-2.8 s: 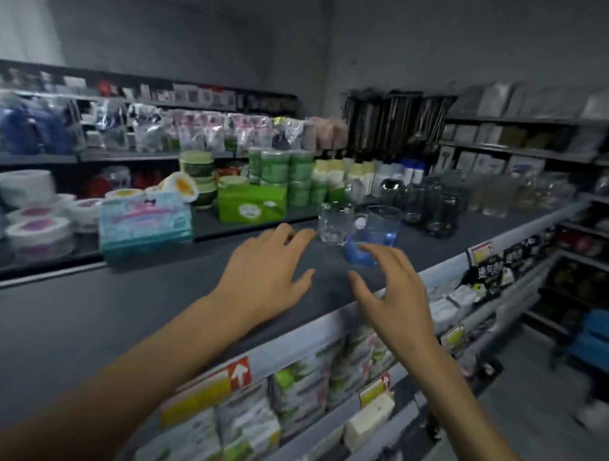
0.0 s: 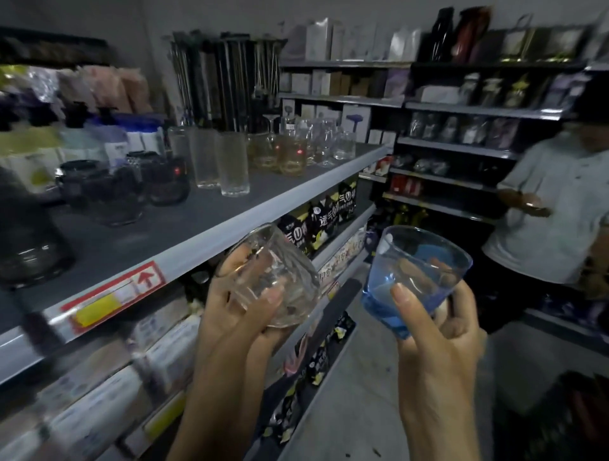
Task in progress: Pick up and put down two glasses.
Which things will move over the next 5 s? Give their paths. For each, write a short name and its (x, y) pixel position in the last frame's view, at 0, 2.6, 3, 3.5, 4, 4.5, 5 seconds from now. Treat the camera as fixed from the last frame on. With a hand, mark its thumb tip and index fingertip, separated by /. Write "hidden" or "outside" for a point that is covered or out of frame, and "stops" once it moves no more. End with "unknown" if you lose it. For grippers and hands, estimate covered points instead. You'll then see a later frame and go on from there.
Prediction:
clear gold-rimmed glass mug: (271, 278) hidden (352, 133) stops
blue glass tumbler: (411, 280) hidden (379, 120) (387, 118) (383, 121) (351, 127) (344, 130)

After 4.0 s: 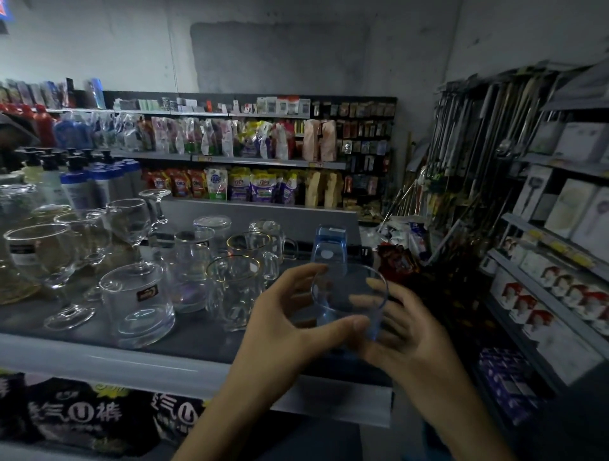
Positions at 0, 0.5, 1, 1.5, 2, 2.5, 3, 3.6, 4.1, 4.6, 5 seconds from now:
blue glass tumbler: (348, 304) (339, 266) (335, 265) (300, 296) hidden hidden hidden hidden hidden hidden hidden
left hand: (364, 333)/(335, 274) (359, 266)/(324, 243) (354, 265)/(320, 247) (274, 363)/(267, 309) outside unknown
right hand: (349, 348)/(360, 284) (336, 287)/(342, 252) (338, 292)/(344, 260) (315, 341)/(333, 284) outside outside outside outside outside outside outside

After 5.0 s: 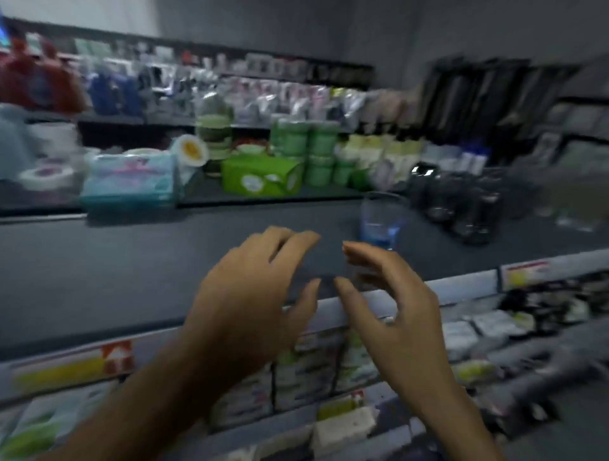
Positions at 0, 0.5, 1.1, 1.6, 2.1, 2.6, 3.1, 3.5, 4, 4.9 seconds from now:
blue glass tumbler: (382, 221) (394, 219) (403, 197) (568, 250) outside outside outside outside outside outside
left hand: (317, 277)/(311, 231) (387, 218)/(378, 202) (394, 198)/(386, 198) (542, 259)/(490, 190) outside outside outside outside outside outside
right hand: (341, 275)/(344, 243) (384, 236)/(396, 207) (376, 223)/(433, 162) (525, 276)/(597, 220) outside outside outside outside outside outside

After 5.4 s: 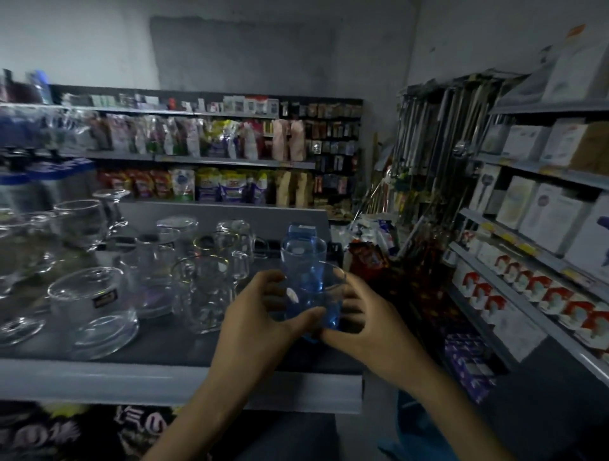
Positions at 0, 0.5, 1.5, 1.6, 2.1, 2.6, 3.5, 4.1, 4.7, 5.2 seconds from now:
blue glass tumbler: (304, 257) (304, 259) (319, 183) (317, 180) (309, 209) (297, 244) (298, 260) stops
left hand: (323, 314)/(289, 273) (322, 317)/(309, 294) (328, 211)/(301, 163) (317, 201)/(289, 164) (300, 218)/(310, 184) (298, 242)/(307, 210) (285, 228)/(286, 214) (299, 231)/(292, 233) (290, 219)/(289, 214) (291, 259)/(293, 243)
right hand: (314, 329)/(325, 267) (316, 277)/(307, 253) (337, 193)/(346, 190) (333, 190)/(342, 188) (309, 238)/(316, 188) (308, 271)/(309, 241) (319, 228)/(319, 218) (315, 231)/(310, 224) (319, 225)/(323, 216) (311, 264)/(310, 240)

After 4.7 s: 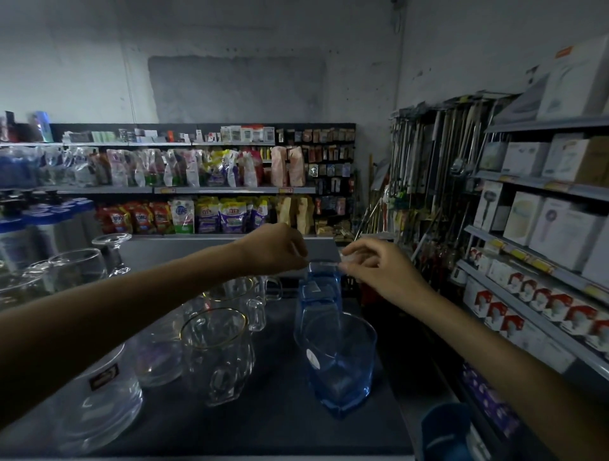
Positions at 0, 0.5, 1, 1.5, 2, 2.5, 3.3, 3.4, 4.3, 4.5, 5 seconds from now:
blue glass tumbler: (340, 362) (340, 362) (340, 362) (340, 362) (340, 362) (341, 358) (356, 360) (366, 360) (338, 353) stops
left hand: (308, 258)/(305, 252) (313, 304)/(311, 284) (315, 302)/(310, 278) (322, 299)/(313, 279) (322, 296)/(312, 277) (385, 368)/(358, 301) (362, 348)/(337, 329) (347, 349)/(342, 337) (328, 395)/(305, 336) (333, 395)/(305, 333) (335, 384)/(307, 333)
right hand: (340, 263)/(343, 252) (336, 310)/(332, 280) (338, 311)/(341, 280) (340, 317)/(339, 279) (344, 314)/(344, 277) (360, 370)/(363, 322) (366, 427)/(398, 355) (382, 432)/(411, 350) (323, 377)/(351, 325) (326, 377)/(351, 328) (342, 365)/(353, 322)

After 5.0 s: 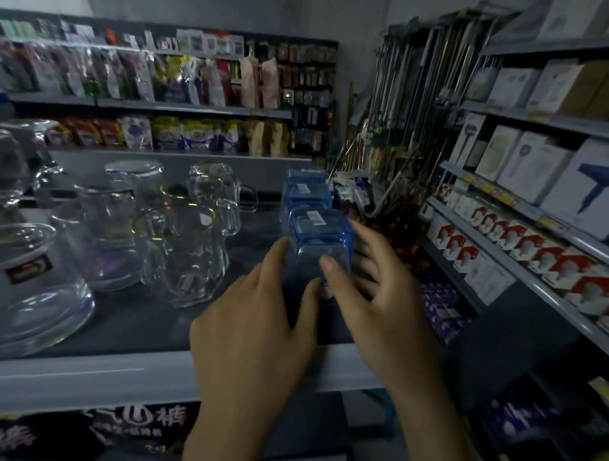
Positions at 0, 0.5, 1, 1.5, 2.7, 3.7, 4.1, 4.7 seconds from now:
left hand: (322, 278)/(289, 230) (322, 266)/(293, 206) (329, 269)/(290, 212) (315, 257)/(285, 211) (321, 260)/(284, 231) (323, 259)/(284, 218) (328, 260)/(288, 213) (318, 254)/(284, 219)
right hand: (329, 260)/(344, 214) (322, 257)/(345, 220) (323, 262)/(344, 223) (335, 254)/(346, 214) (334, 205)/(331, 182) (351, 207)/(347, 187) (330, 253)/(337, 206) (334, 252)/(341, 211)

